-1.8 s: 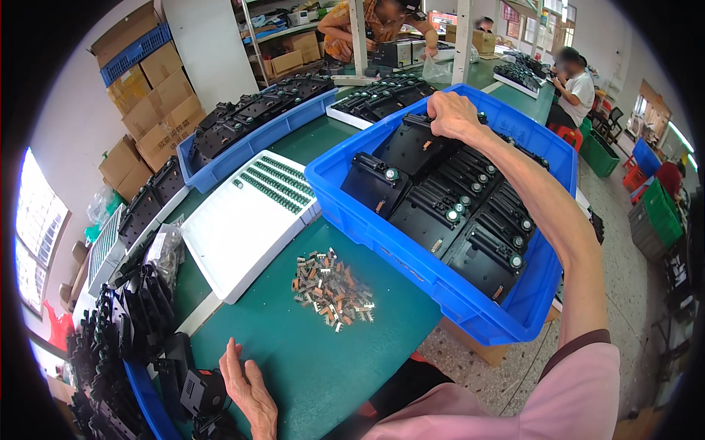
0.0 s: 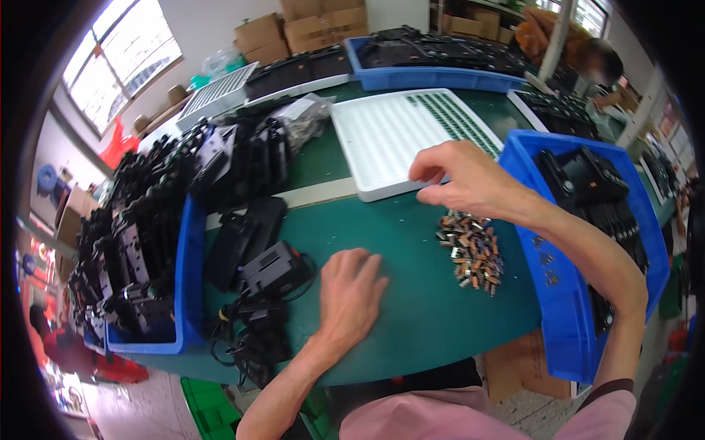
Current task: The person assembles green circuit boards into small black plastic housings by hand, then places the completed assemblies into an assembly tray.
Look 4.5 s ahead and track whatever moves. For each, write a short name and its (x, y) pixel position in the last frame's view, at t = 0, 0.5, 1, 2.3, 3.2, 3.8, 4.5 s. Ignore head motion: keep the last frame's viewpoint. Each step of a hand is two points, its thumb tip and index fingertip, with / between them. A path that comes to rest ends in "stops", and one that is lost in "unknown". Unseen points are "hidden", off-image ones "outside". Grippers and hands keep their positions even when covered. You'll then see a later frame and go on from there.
black plastic housing: (229, 251) (229, 251) (227, 254) (405, 298) (401, 306) (402, 308) (398, 302)
small round green circuit board: hidden hidden hidden hidden hidden (414, 104) (398, 155)
left hand: (380, 282)/(376, 259) (391, 283)/(384, 261) (394, 279)/(384, 260) (378, 276)/(375, 247) (381, 295)/(383, 270) (382, 300)/(385, 273) (382, 286)/(384, 263)
right hand: (427, 193)/(418, 179) (276, 206)/(279, 201) (247, 234)/(258, 216) (410, 263)/(407, 244) (422, 105)/(415, 103) (418, 107)/(414, 103) (399, 157)/(390, 152)

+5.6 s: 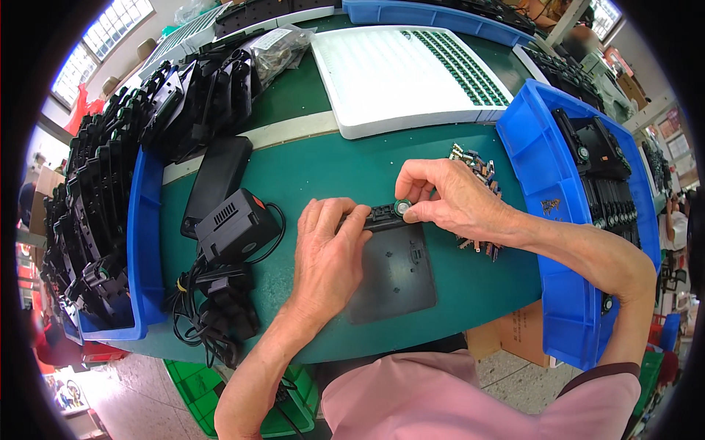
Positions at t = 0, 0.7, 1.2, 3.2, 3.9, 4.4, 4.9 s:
small copper and metal switch part: hidden hidden hidden hidden (428, 199) (417, 222) hidden
right hand: (408, 217)/(411, 202) (419, 210)/(409, 204) (417, 213)/(406, 206) (448, 184)/(440, 182) (442, 198)/(429, 195) (435, 221)/(420, 218) (423, 256)/(418, 255)

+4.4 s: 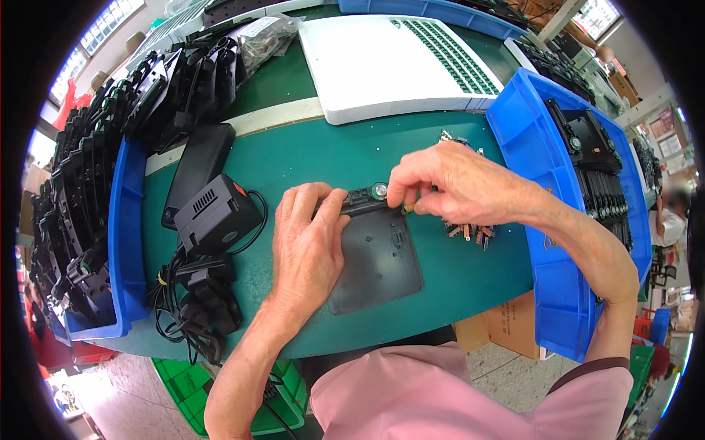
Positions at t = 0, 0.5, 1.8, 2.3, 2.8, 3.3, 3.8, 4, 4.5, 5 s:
black plastic housing: hidden hidden (371, 251) (371, 249) (371, 247) (373, 252) (372, 223) (426, 197) (612, 149) (626, 205)
small round green circuit board: (380, 190) (380, 190) (380, 190) (380, 190) (380, 190) (383, 193) (439, 153) (462, 138) hidden hidden
small copper and metal switch part: (404, 209) hidden hidden (395, 237) (395, 239) (395, 239) (412, 214) (474, 196) (628, 175) (631, 223)
right hand: (423, 208)/(407, 205) (410, 245)/(405, 244) (409, 249)/(400, 239) (410, 238)/(405, 230) (397, 196)/(383, 166) (392, 207)/(380, 189) (403, 181)/(394, 159) (468, 156)/(462, 129) (636, 170)/(641, 157) (637, 226)/(644, 221)

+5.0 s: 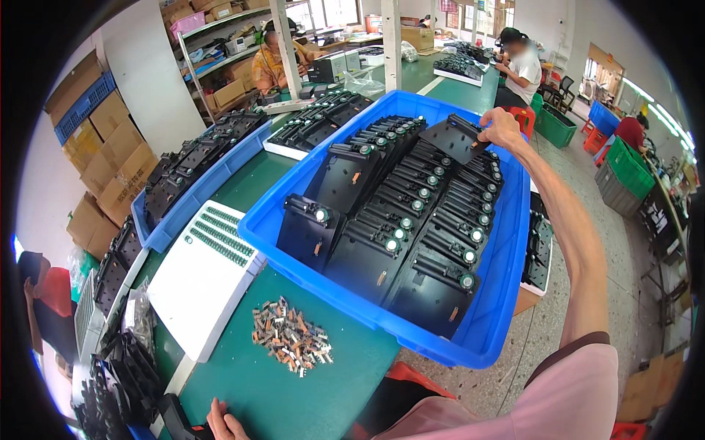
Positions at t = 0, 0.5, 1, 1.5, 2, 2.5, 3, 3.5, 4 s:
black plastic housing: (456, 139) (449, 135) (445, 136) stops
right hand: (481, 139)/(484, 125) (474, 128)/(471, 122) (467, 124)/(466, 122) (465, 129)/(464, 128) (462, 136)/(464, 133) (464, 135)/(465, 129) (461, 135)/(464, 128) (464, 137)/(463, 133) (463, 127)/(463, 125)

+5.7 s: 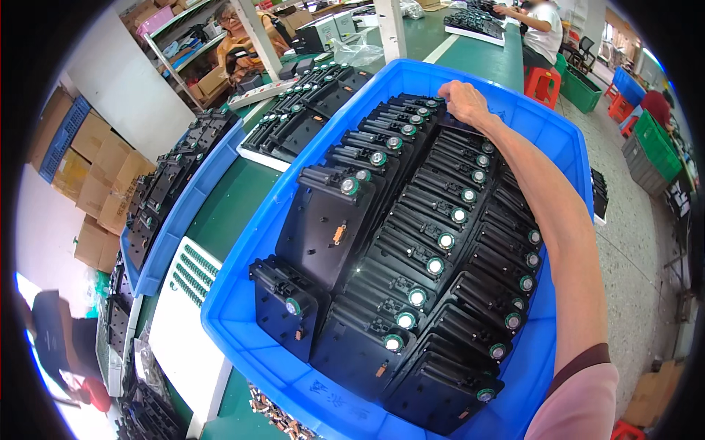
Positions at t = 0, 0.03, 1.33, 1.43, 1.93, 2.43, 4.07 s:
black plastic housing: hidden hidden hidden hidden (148, 435) (148, 435) (143, 419)
left hand: outside outside outside outside outside/(256, 439) outside outside/(262, 439)
right hand: (449, 105)/(441, 94) (451, 104)/(443, 94) (463, 71)/(453, 63) (449, 53)/(437, 44) (208, 412)/(191, 398) outside (161, 419)/(152, 419)

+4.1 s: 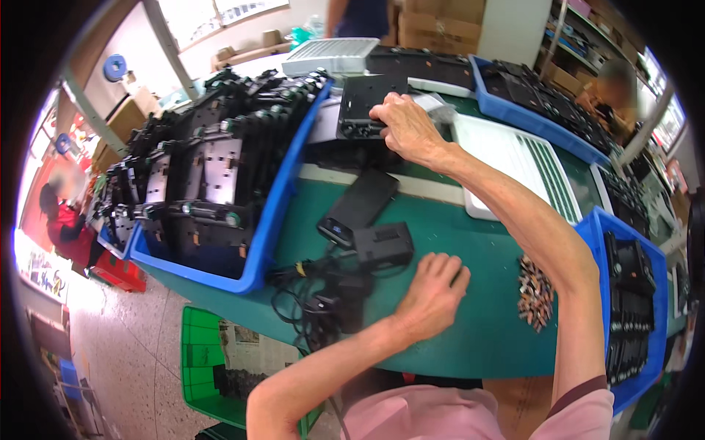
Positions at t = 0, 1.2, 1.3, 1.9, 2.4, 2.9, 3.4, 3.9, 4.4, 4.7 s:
black plastic housing: (370, 107) (458, 294) (460, 299) (464, 306) (467, 312) stops
small round green circuit board: hidden hidden hidden hidden (515, 140) (518, 135) (521, 129) (492, 254) (490, 270) (490, 272)
left hand: (460, 299)/(469, 273) (453, 294)/(433, 239) (450, 294)/(436, 245) (451, 301)/(449, 265) (453, 310)/(449, 271) (446, 315)/(447, 273) (447, 314)/(451, 271) (453, 298)/(451, 265) stops
right hand: (389, 134)/(374, 120) (509, 256)/(502, 254) (509, 257)/(502, 253) (525, 157)/(520, 152) (521, 142)/(516, 138) (516, 142)/(516, 140) (520, 130)/(521, 124) (496, 255)/(488, 249) (495, 274)/(497, 268) (494, 275)/(497, 267)

